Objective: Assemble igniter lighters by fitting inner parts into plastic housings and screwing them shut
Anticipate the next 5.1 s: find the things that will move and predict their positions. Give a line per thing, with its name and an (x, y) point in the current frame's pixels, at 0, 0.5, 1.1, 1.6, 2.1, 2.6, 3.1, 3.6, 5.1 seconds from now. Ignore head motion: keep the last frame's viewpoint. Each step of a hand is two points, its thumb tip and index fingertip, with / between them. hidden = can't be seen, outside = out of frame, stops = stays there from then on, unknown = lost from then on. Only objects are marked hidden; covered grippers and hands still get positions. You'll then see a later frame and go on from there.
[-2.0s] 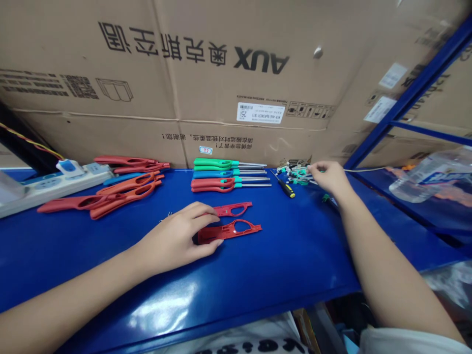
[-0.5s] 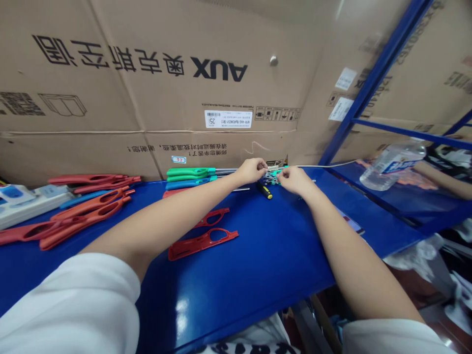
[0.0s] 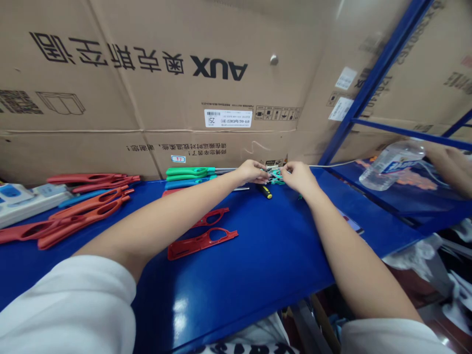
metal igniter tube with wires and green collar: hidden (278, 171) (256, 180) (222, 218) (224, 231) (224, 231) (227, 231) (227, 235) (227, 238)
right hand: (281, 169)/(281, 175) (276, 176)/(276, 183) (253, 180)/(256, 189) (227, 223)/(226, 229) (228, 233)/(229, 233) (227, 230)/(227, 235) (229, 233)/(230, 232) (231, 236)/(233, 236) (234, 237)/(233, 244)

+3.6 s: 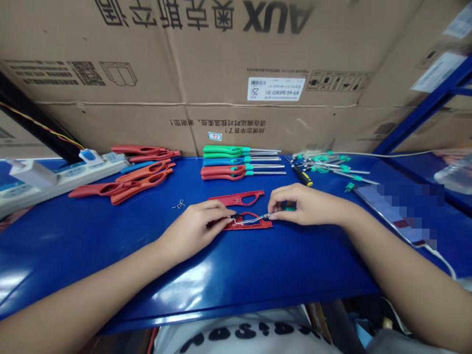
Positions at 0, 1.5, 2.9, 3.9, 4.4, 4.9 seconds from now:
metal igniter tube with wires and green collar: (266, 216) (266, 220) (257, 221) (258, 221) (259, 221) (253, 219)
right hand: (270, 219)/(272, 219) (272, 220)/(270, 226) (255, 228)/(252, 224) (254, 228)/(260, 225) (255, 227)/(259, 225) (248, 217)/(247, 219)

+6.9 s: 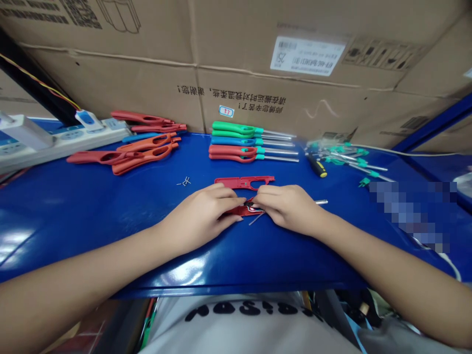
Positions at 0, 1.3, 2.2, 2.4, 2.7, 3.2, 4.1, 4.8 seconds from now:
metal igniter tube with wires and green collar: (260, 207) (265, 209) (276, 206) (276, 207) (275, 207) (274, 207) (270, 208) (265, 209)
left hand: (242, 217)/(249, 206) (239, 215)/(248, 208) (238, 211)/(251, 210) (237, 211)/(250, 210) (238, 210)/(251, 211) (238, 211)/(253, 210) (232, 218)/(251, 212) (234, 214)/(251, 212)
right hand: (259, 202)/(257, 209) (267, 214)/(266, 211) (281, 206)/(282, 214) (283, 206)/(287, 217) (288, 209)/(288, 219) unknown

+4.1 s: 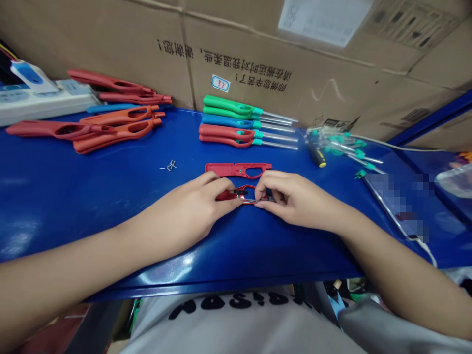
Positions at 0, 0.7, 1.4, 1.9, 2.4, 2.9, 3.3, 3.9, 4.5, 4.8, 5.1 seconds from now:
metal igniter tube with wires and green collar: (267, 199) (261, 200) (261, 200) (263, 201) (282, 198) (283, 199) (283, 199) (282, 200) (266, 198) (258, 201) (256, 202)
small green plastic trigger: (361, 174) (361, 174) (361, 174) (361, 174) (361, 170) (360, 168) (324, 180) (294, 178) (252, 192) (249, 193) (248, 195)
right hand: (260, 205)/(259, 203) (257, 207)/(253, 204) (257, 207)/(246, 204) (259, 210)/(251, 206) (322, 150)/(309, 142) (356, 171)/(359, 169) (316, 174)/(323, 183) (296, 184)/(302, 187) (263, 196)/(262, 198) (259, 196)/(258, 199) (259, 199)/(259, 202)

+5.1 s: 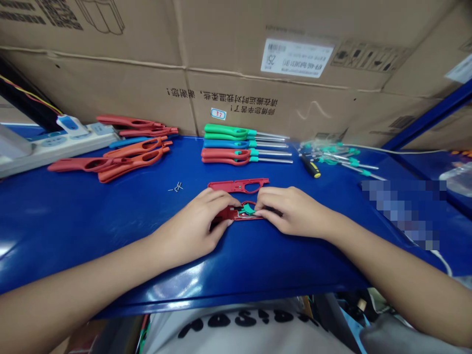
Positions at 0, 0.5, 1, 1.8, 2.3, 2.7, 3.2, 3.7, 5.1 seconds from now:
metal igniter tube with wires and green collar: (255, 215) (253, 217) (251, 218) (250, 218) (250, 218) (247, 221) stops

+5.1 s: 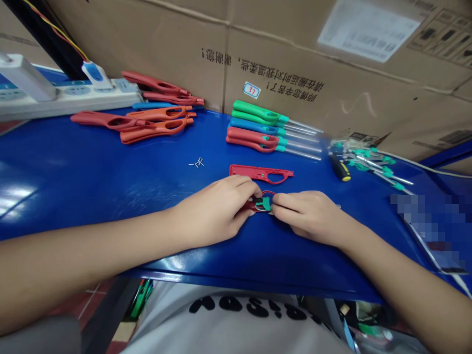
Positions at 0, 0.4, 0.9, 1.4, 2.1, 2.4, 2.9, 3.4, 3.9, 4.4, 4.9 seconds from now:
red plastic housing half: (253, 204) (251, 203) (252, 203) (254, 200) (256, 199) (253, 199) (252, 199) (252, 201) (252, 202) (256, 201) (263, 202)
metal igniter tube with wires and green collar: (268, 210) (266, 210) (267, 208) (273, 207) (273, 207) (274, 207) (276, 207) (277, 206) (278, 206) (281, 206) (289, 205)
small green plastic trigger: (264, 204) (264, 203) (263, 202) (264, 205) (261, 203) (261, 201) (261, 200) (260, 201) (260, 201) (266, 202) (274, 203)
left hand: (250, 207)/(261, 205) (249, 208)/(262, 196) (257, 213)/(263, 200) (262, 202)/(261, 201) (260, 199)/(260, 194) (258, 203)/(262, 192) (257, 207)/(265, 196) (257, 206)/(265, 195) (254, 206)/(263, 198) (263, 210)/(273, 189) (260, 213)/(275, 203)
right hand: (283, 209)/(275, 215) (282, 208)/(273, 214) (272, 210)/(271, 205) (277, 213)/(275, 207) (282, 215)/(279, 214) (280, 213)/(278, 213) (281, 214)/(278, 211) (284, 212)/(278, 210) (281, 214)/(279, 210) (284, 212)/(282, 209) (286, 215)/(285, 210)

